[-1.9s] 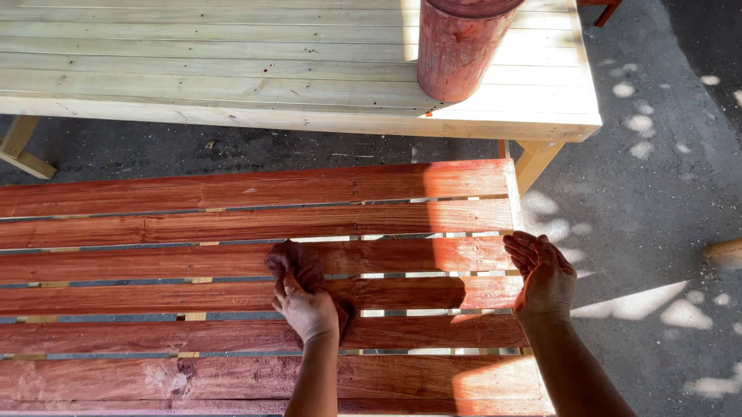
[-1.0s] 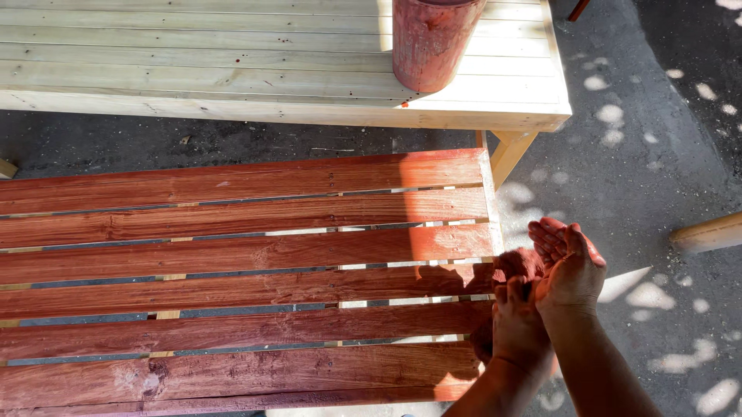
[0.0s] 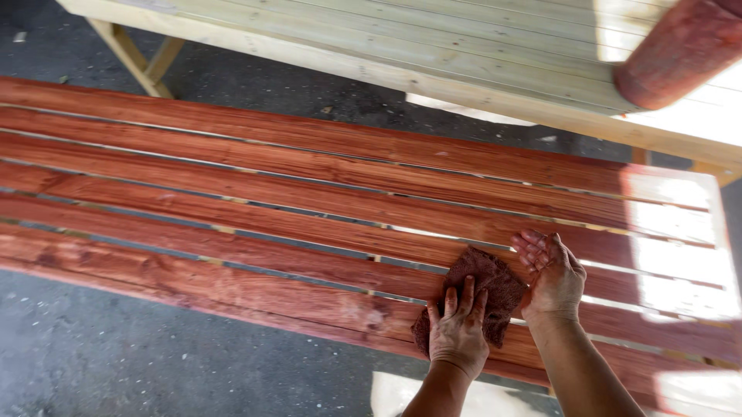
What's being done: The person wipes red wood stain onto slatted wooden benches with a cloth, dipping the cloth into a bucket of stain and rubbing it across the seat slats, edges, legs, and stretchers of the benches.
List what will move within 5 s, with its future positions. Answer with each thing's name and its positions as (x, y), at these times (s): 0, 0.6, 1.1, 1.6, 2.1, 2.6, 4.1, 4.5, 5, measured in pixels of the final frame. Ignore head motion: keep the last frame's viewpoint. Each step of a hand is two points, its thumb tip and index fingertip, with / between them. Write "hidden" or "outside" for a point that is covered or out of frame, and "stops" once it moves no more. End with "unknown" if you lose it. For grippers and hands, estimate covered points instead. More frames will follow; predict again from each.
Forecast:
red-stained cloth rag: (475, 295) (273, 260) (155, 245) (62, 236) outside outside outside outside (103, 148)
left hand: (477, 330)/(482, 288) (276, 283)/(275, 248) (161, 266)/(156, 234) (64, 254)/(57, 224) outside outside outside outside (123, 159)/(123, 137)
right hand: (557, 235)/(533, 235) (320, 191)/(307, 199) (165, 164)/(162, 172) (100, 147)/(96, 157) (1, 144)/outside outside (104, 160)/(101, 165) (137, 160)/(132, 161) (221, 167)/(211, 167)

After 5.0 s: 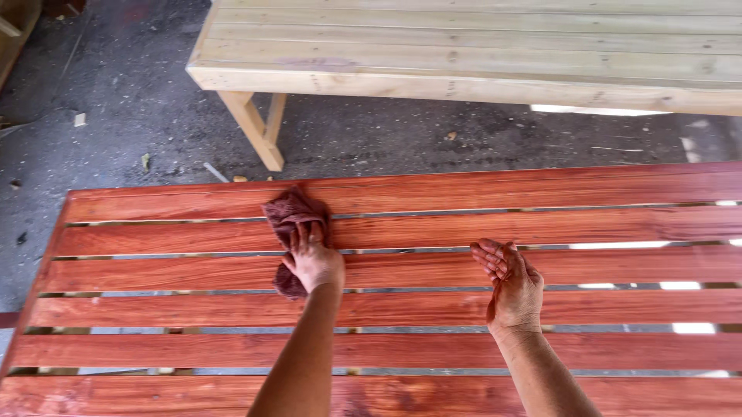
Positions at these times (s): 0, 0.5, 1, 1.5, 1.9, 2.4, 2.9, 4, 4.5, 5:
red-stained cloth rag: (298, 235) (469, 234) (621, 245) (732, 244) outside outside outside outside outside outside
left hand: (324, 244)/(312, 218) (502, 251)/(487, 219) (667, 261)/(639, 233) outside outside outside outside outside outside outside
right hand: (513, 243)/(487, 243) (710, 260)/(672, 254) outside outside outside outside outside outside outside outside

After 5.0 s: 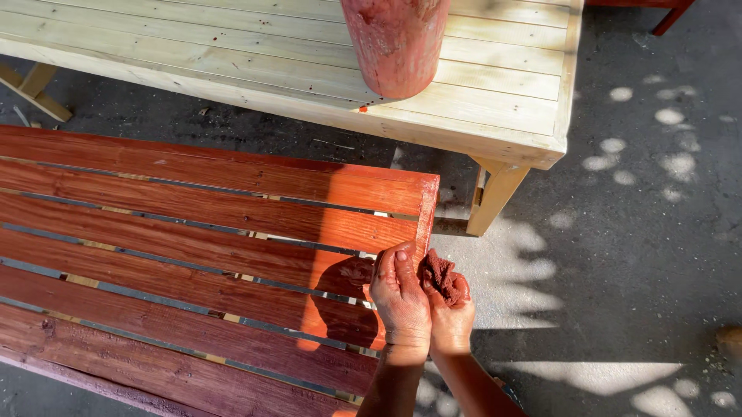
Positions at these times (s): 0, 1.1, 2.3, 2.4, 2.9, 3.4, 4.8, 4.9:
red-stained cloth rag: (438, 278) (443, 211) (428, 196) (430, 187) (416, 242) (389, 315) (362, 330) (350, 393)
left hand: (402, 251)/(411, 249) (339, 227)/(350, 218) (352, 369)/(344, 344) (346, 353)/(337, 329) outside/(249, 405) outside outside outside
right hand: (426, 280)/(435, 268) (441, 191)/(445, 185) (420, 177)/(430, 168) (421, 166)/(430, 158) (404, 231)/(413, 221) (368, 343)/(369, 321) (352, 380)/(348, 381) outside

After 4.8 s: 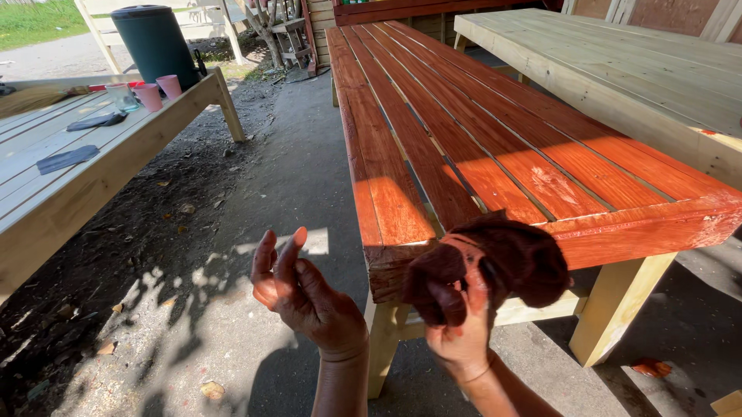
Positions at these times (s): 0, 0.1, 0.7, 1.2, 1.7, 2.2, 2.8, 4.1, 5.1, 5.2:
red-stained cloth rag: (489, 266) (417, 285) (415, 286) (701, 240) (733, 254) (697, 249) (709, 250) (672, 240) (399, 278) (404, 289)
left hand: (295, 262)/(302, 233) (277, 268)/(283, 238) (281, 243)/(290, 215) (392, 238)/(395, 211) (499, 278)/(518, 250) (535, 268)/(552, 247) (539, 268)/(559, 246) (464, 239)/(473, 214) (284, 251)/(294, 226) (289, 251)/(300, 227)
right hand: (423, 296)/(431, 273) (371, 309)/(377, 280) (414, 320)/(397, 298) (631, 262)/(669, 225) (723, 245)/outside (660, 267)/(678, 229) (667, 246)/(678, 237) (655, 224)/(682, 214) (346, 323)/(338, 301) (375, 330)/(362, 311)

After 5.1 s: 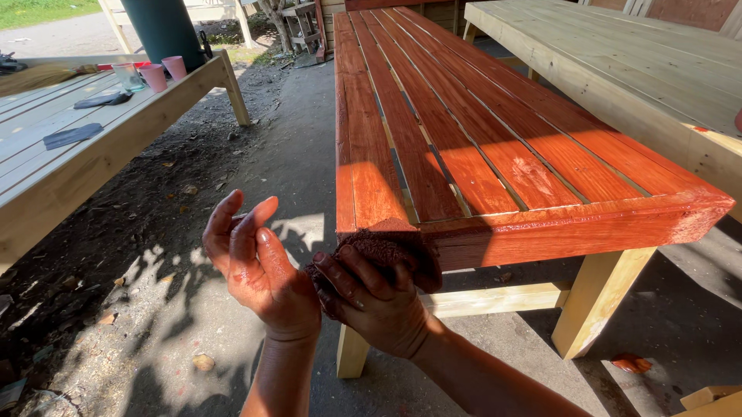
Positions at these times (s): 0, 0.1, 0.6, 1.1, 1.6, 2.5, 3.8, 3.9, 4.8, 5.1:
red-stained cloth rag: (380, 264) (386, 275) (418, 310) (396, 329) (435, 351) (474, 298) (390, 301) (385, 299) (494, 298) (429, 304)
left hand: (262, 231)/(274, 207) (266, 231)/(280, 209) (281, 285)/(296, 262) (349, 324)/(357, 314) (419, 352)/(406, 342) (409, 338)/(416, 332) (347, 366)/(360, 352) (351, 365)/(362, 352) (387, 349)/(401, 337) (385, 344)/(398, 334)
right hand: (327, 305)/(319, 283) (355, 313)/(343, 294) (432, 278)/(427, 270) (396, 299)/(388, 286) (449, 292)/(437, 309) (463, 291)/(475, 271) (377, 300)/(374, 298) (370, 303)/(373, 306) (483, 309)/(485, 289) (423, 323)/(410, 305)

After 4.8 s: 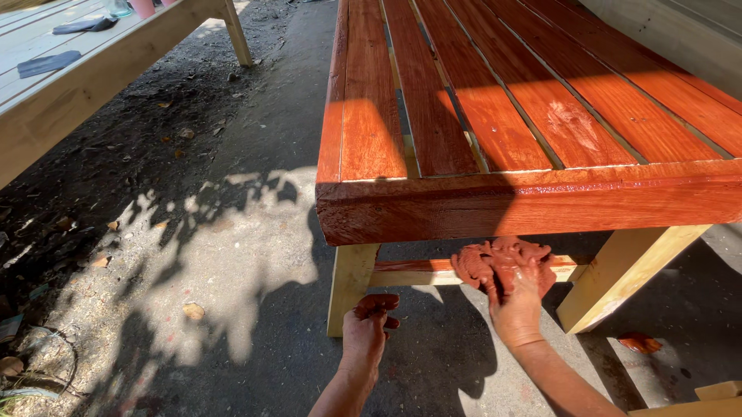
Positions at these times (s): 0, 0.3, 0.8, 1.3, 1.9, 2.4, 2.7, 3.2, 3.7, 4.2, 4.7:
red-stained cloth rag: (502, 266) (431, 268) (539, 262) (411, 291) (422, 333) (412, 337) (422, 345) (407, 312) (403, 360) (402, 300) (367, 318)
left hand: (382, 312)/(397, 300) (380, 306)/(395, 297) (384, 304)/(399, 294) (421, 288)/(421, 290) (404, 308)/(405, 300) (415, 316)/(406, 300) (416, 323)/(411, 293) (362, 326)/(376, 324) (378, 362)/(398, 319) (380, 322)/(380, 306) (367, 326)/(368, 315)
right hand: (488, 277)/(493, 256) (422, 287)/(410, 268) (539, 280)/(541, 259) (430, 323)/(428, 305) (445, 300)/(435, 307) (423, 308)/(425, 296) (433, 291)/(426, 288) (436, 245)/(437, 259) (437, 364)/(403, 356) (432, 276)/(424, 253) (366, 290)/(365, 250)

